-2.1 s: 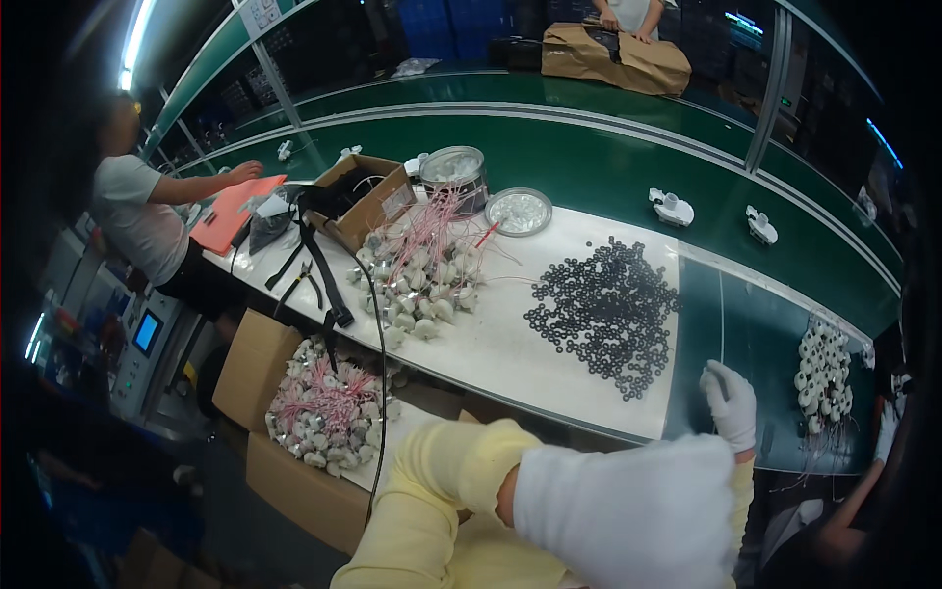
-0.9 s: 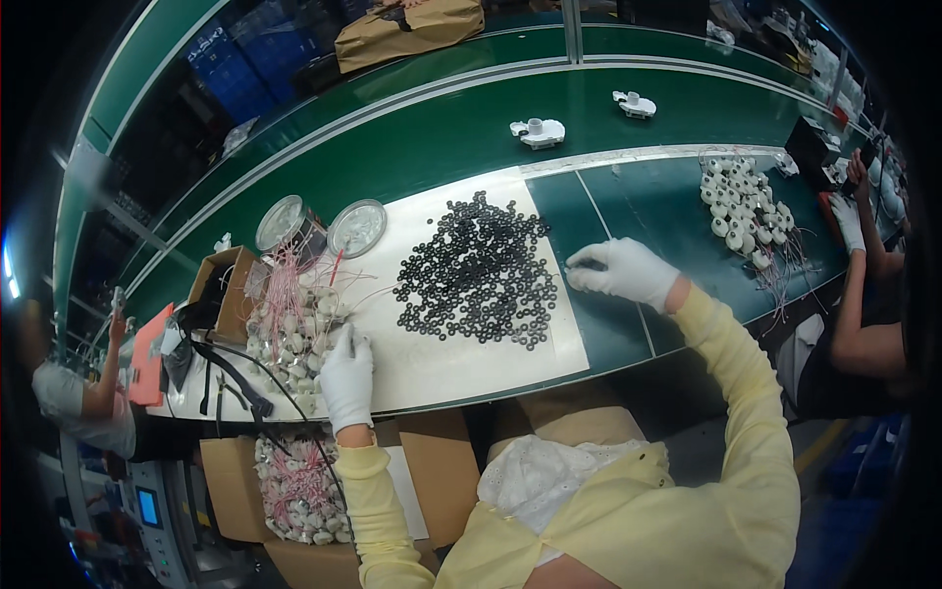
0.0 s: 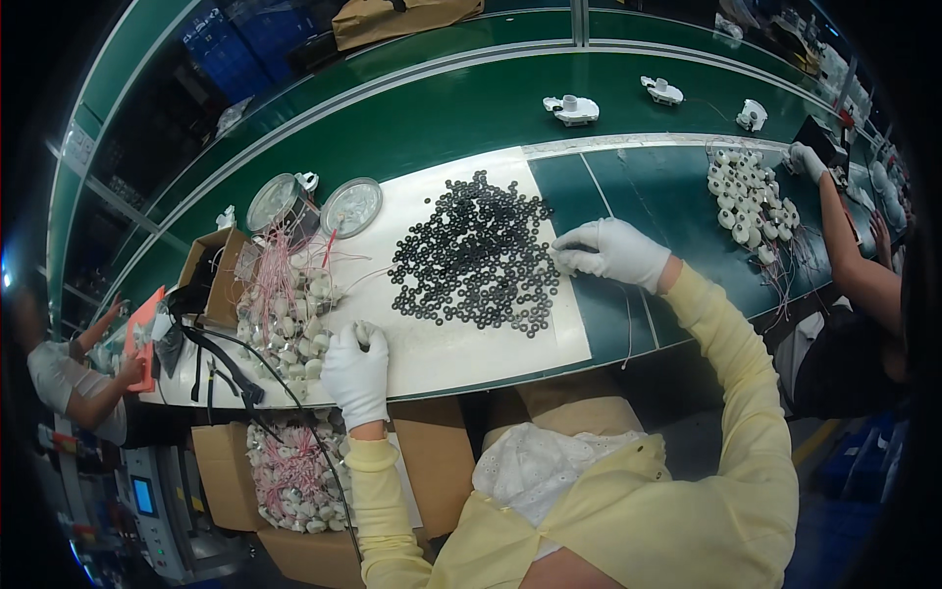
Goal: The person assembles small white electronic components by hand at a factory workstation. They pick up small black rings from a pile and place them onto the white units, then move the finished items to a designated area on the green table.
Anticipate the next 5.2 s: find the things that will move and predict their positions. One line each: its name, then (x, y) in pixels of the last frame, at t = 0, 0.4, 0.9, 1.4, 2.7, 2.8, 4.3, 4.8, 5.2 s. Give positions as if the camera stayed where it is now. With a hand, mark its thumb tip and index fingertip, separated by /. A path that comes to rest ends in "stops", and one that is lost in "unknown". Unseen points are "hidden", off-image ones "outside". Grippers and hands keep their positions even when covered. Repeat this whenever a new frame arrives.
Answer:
white round motor with pink wires: (568, 256) (564, 257) (583, 265) (578, 264) (588, 259) (588, 259) (610, 273) (603, 259) (593, 256)
right hand: (565, 260)/(559, 252) (559, 268)/(568, 259) (573, 269)/(585, 263) (573, 265)/(588, 260) (577, 244)/(587, 261) (577, 243)/(586, 260) (596, 228)/(605, 238) (598, 249)/(593, 250) (580, 267)/(580, 226)

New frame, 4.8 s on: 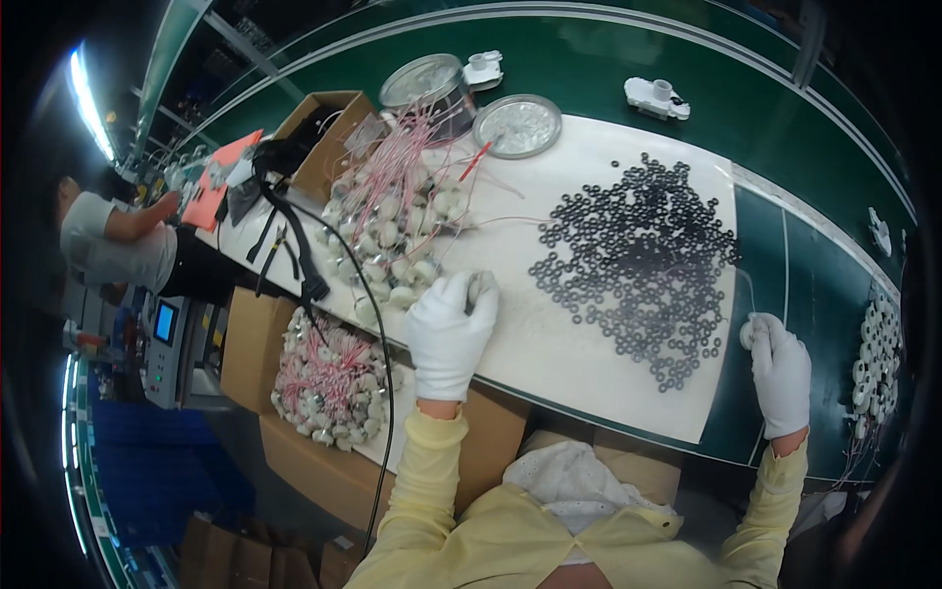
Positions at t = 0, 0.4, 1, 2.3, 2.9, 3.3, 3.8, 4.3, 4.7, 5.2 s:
white round motor with pink wires: (751, 334) (749, 332) (736, 336) (790, 372) (793, 350) (796, 331) (786, 294) (799, 268) stops
white round motor with pink wires: (475, 289) (470, 286) (465, 284) (467, 275) (471, 275) (471, 269) (467, 270) (454, 265) (450, 289) (452, 326)
left hand: (482, 282)/(473, 282) (478, 280)/(470, 278) (475, 277)/(467, 277) (475, 269)/(467, 272) (476, 269)/(468, 272) (482, 267)/(479, 271) (476, 263)/(470, 265) (470, 260)/(458, 247) (457, 283)/(449, 270) (446, 317)/(450, 294)
right hand: (757, 326)/(750, 322) (736, 337)/(759, 296) (736, 340)/(737, 310) (785, 380)/(796, 360) (781, 360)/(795, 344) (783, 343)/(796, 328) (788, 308)/(791, 294) (646, 495)/(642, 472) (599, 420)/(604, 411) (640, 435)/(644, 425)

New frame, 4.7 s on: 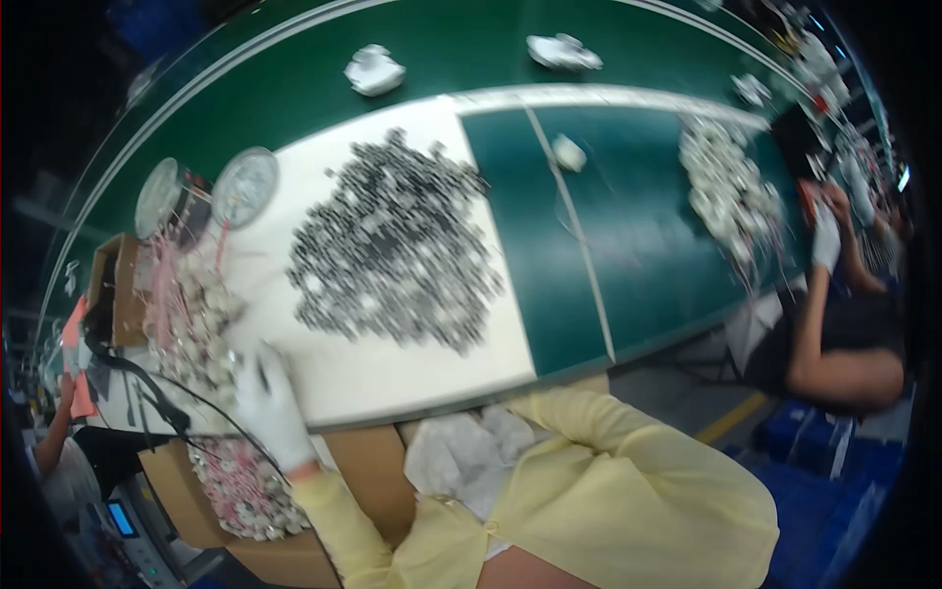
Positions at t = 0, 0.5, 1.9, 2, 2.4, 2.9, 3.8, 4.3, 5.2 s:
white round motor with pink wires: hidden hidden hidden (631, 350) (584, 282) hidden hidden hidden (622, 228)
white round motor with pink wires: (266, 364) (285, 392) (275, 342) (257, 318) (246, 301) stops
pile of small black rings: (395, 247) (395, 247) (395, 247) (395, 247) (395, 247) (395, 247) (414, 243) (408, 245) (388, 244)
left hand: (267, 356)/(257, 348) (276, 390)/(267, 369) (295, 353)/(277, 329) (275, 330)/(260, 309) (253, 304)/(234, 286) (382, 358)/(332, 304) (363, 216)/(328, 183) (374, 233)/(339, 190) (441, 270)/(405, 210)
right hand: (484, 377)/(484, 367) (527, 369)/(527, 359) (665, 413)/(640, 336) (630, 362)/(600, 314) (598, 289)/(577, 253) (528, 221)/(511, 158) (404, 118)/(403, 87) (375, 162)/(362, 129) (484, 292)/(453, 221)

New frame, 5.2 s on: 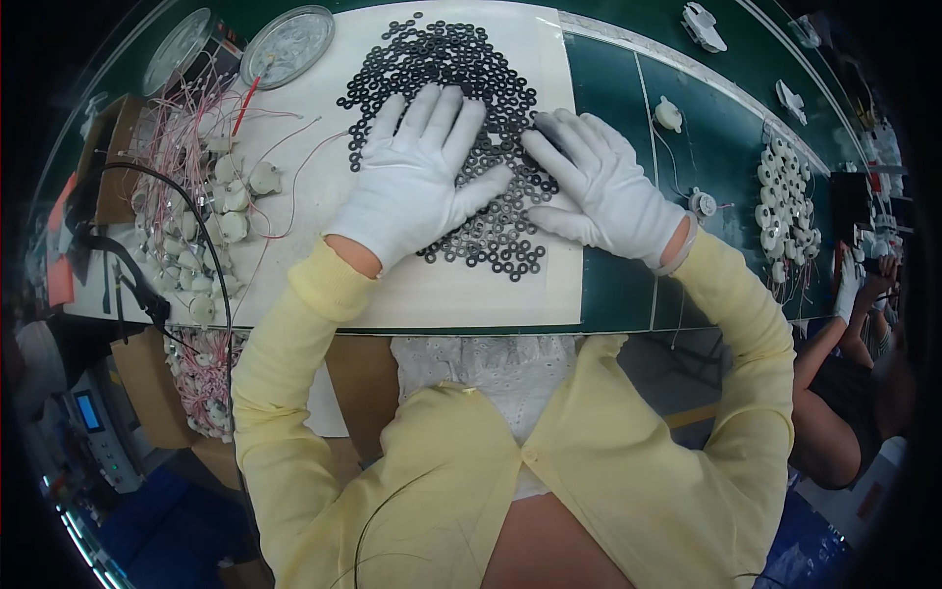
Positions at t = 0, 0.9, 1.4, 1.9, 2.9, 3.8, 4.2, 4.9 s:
white round motor with pink wires: (702, 205) (699, 224) (712, 239) (646, 259) (614, 222) stops
left hand: (501, 179)/(476, 105) (501, 144)/(490, 82) (546, 174)/(548, 118) (555, 207)/(552, 139) (546, 252)/(545, 181) (481, 303)/(466, 219) (495, 309)/(478, 228) (500, 271)/(484, 193)
right hand: (540, 216)/(530, 132) (687, 224)/(697, 197) (704, 240)/(711, 220) (642, 266)/(637, 240) (611, 234)/(608, 198) (640, 209)/(646, 163) (599, 233)/(611, 197) (592, 227)/(605, 198)

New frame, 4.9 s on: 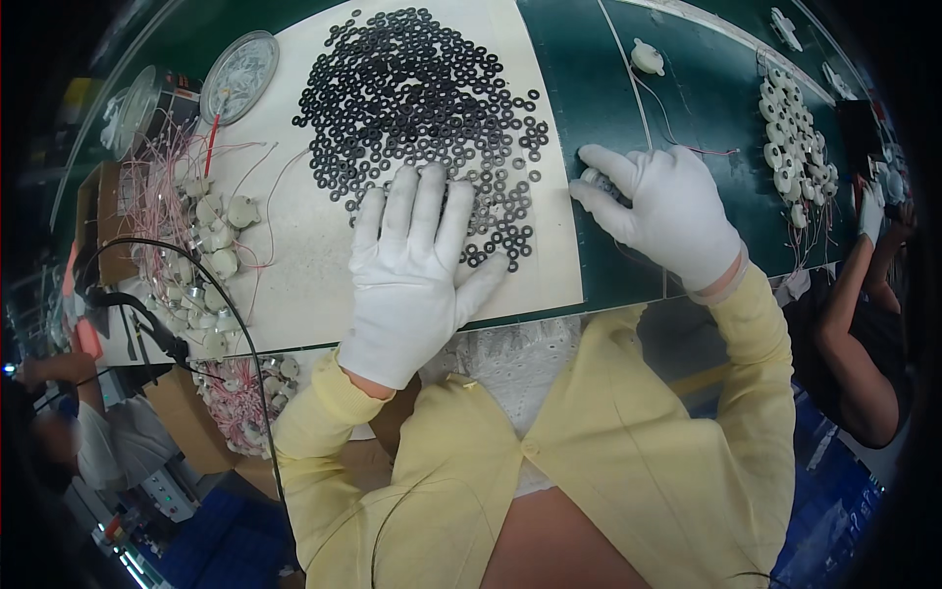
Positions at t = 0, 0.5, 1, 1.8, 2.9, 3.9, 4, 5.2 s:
white round motor with pink wires: (598, 183) (596, 180) (596, 179) (595, 178) (566, 250) (598, 219) (600, 218) (555, 249)
white round motor with pink wires: (243, 211) (243, 211) (243, 211) (243, 211) (243, 211) (239, 214) (242, 211) (276, 218)
left hand: (492, 258)/(458, 180) (492, 254)/(462, 178) (493, 236)/(462, 159) (494, 237)/(468, 161) (446, 236)/(398, 165) (242, 221)/(229, 205) (240, 217)/(229, 200) (282, 218)/(260, 185)
right hand: (585, 194)/(592, 161) (584, 191)/(592, 159) (583, 191)/(590, 159) (583, 190)/(589, 158) (569, 258)/(556, 231) (594, 217)/(594, 199) (595, 217)/(595, 200) (570, 262)/(541, 224)

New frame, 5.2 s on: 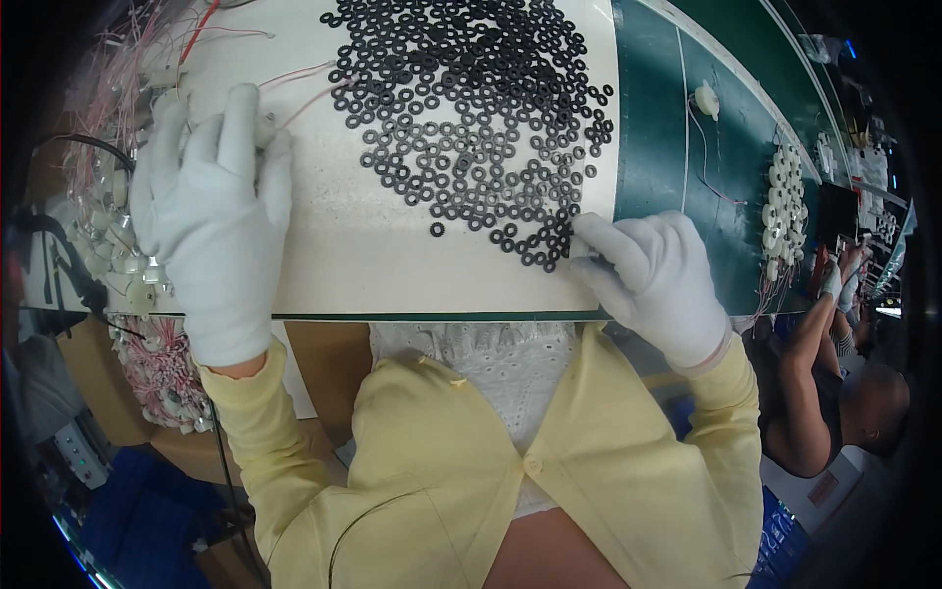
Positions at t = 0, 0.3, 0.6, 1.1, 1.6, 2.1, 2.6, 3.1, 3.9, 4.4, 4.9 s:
white round motor with pink wires: (706, 100) (706, 100) (706, 100) (706, 100) (706, 100) (706, 100) (693, 95) (862, 114) (633, 240) (625, 233) (611, 235)
white round motor with pink wires: (586, 250) (580, 248) (624, 250) (615, 244) (658, 232) (653, 232) (686, 178) (713, 130) stops
white round motor with pink wires: (262, 133) (295, 158) (301, 157) (313, 161) (304, 174) (300, 174) (304, 172) (319, 163) stops
left hand: (266, 137)/(256, 84) (290, 156)/(290, 105) (300, 157)/(293, 94) (318, 155)/(313, 102) (307, 168)/(299, 131) (304, 170)/(295, 131) (309, 164)/(301, 117) (318, 158)/(317, 99) (327, 163)/(325, 97) (323, 164)/(314, 103) (330, 163)/(319, 103)
right hand: (586, 266)/(580, 222) (581, 272)/(578, 231) (614, 265)/(617, 235) (608, 255)/(621, 230) (691, 218)/(698, 189) (655, 229)/(669, 203) (683, 89)/(691, 65) unknown

